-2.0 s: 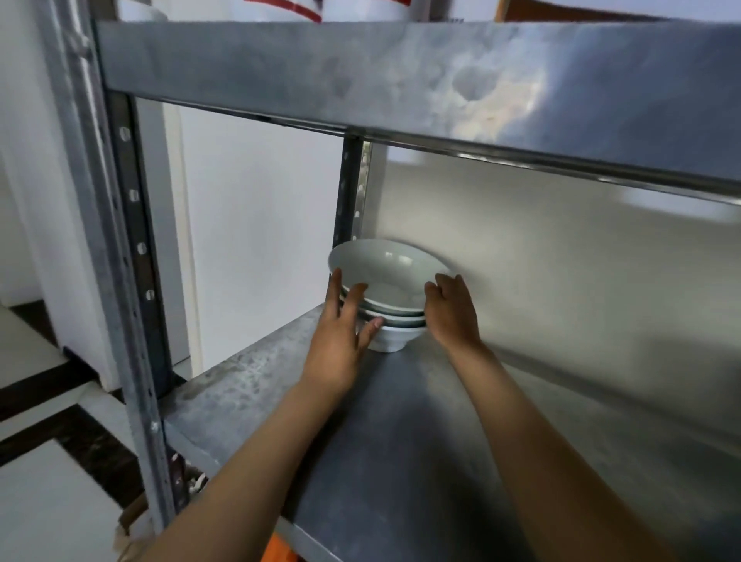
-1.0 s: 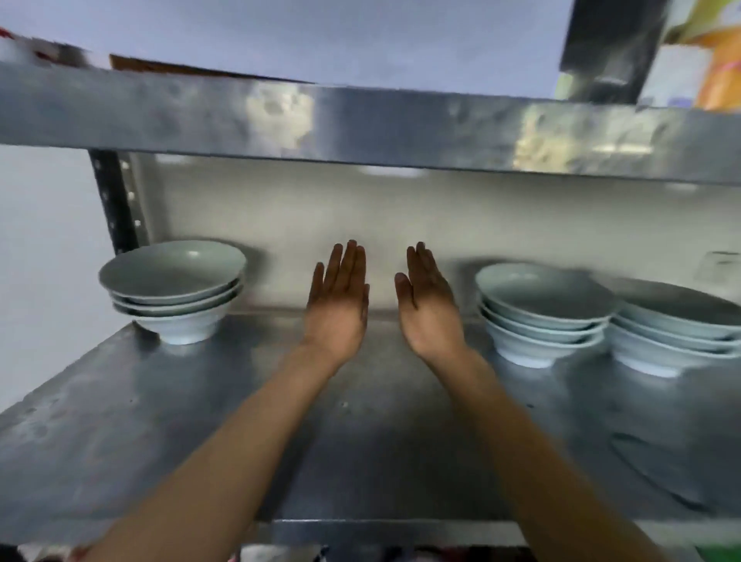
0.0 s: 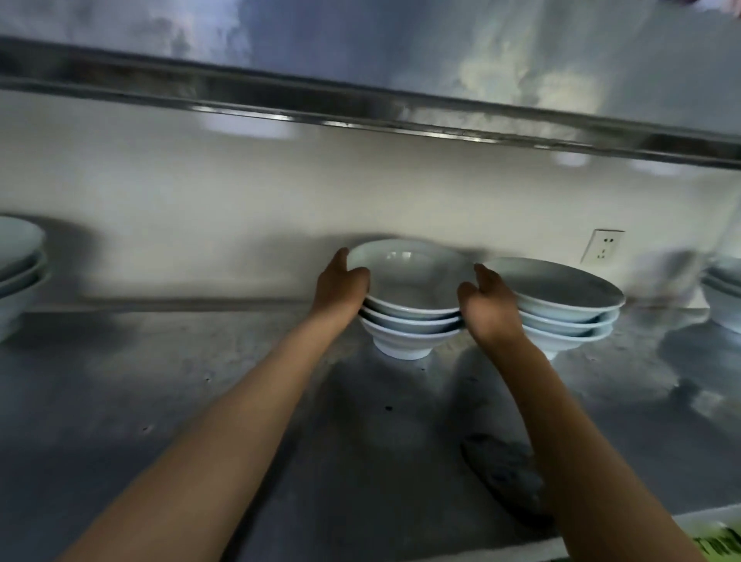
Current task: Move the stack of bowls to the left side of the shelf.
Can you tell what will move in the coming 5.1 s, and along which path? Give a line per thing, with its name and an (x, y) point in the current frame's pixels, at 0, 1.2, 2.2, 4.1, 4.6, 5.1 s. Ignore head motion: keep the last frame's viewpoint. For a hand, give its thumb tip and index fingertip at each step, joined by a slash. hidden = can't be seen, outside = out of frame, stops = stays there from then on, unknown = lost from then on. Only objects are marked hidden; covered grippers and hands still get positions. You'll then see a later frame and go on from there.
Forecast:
stack of three pale green bowls: (410, 297) (156, 291) (114, 290) stops
stack of three pale green bowls: (558, 305) (558, 305) (558, 305) (458, 307) (313, 305) (285, 291)
left hand: (360, 280)/(361, 257) (50, 275)/(55, 303) (150, 280)/(159, 266) (415, 276)/(417, 280) (257, 278)/(281, 295) (219, 262)/(238, 291)
right hand: (467, 285)/(478, 267) (200, 268)/(220, 256) (243, 283)/(278, 251) (516, 282)/(499, 273) (380, 285)/(367, 281) (345, 279)/(340, 270)

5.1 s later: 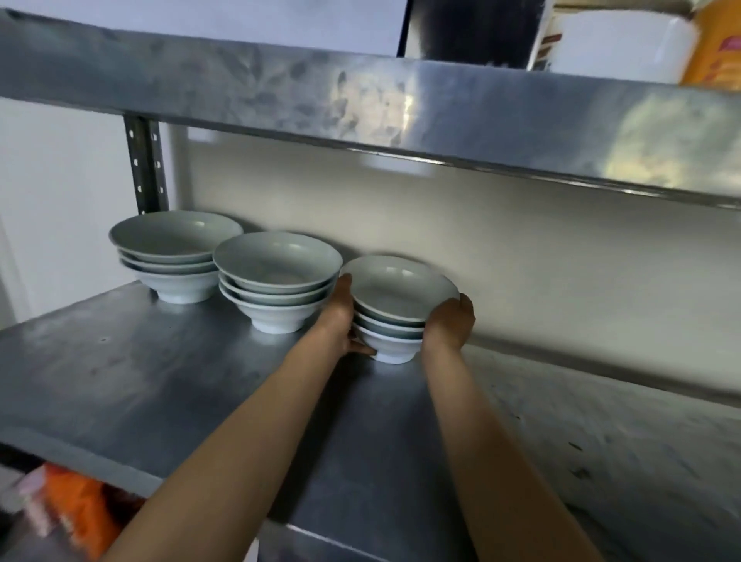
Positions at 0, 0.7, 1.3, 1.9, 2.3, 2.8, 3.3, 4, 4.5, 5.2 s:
stack of pale bowls with lettering on the rim: outside outside outside outside outside outside outside (722, 388) (550, 353) (490, 324)
left hand: (353, 271)/(360, 298) (429, 336)/(406, 345) outside outside outside outside outside outside (573, 357)/(590, 351) (480, 303)/(493, 305)
right hand: (453, 308)/(450, 298) (470, 316)/(463, 314) outside outside outside outside outside outside (669, 364)/(653, 335) (578, 330)/(563, 309)

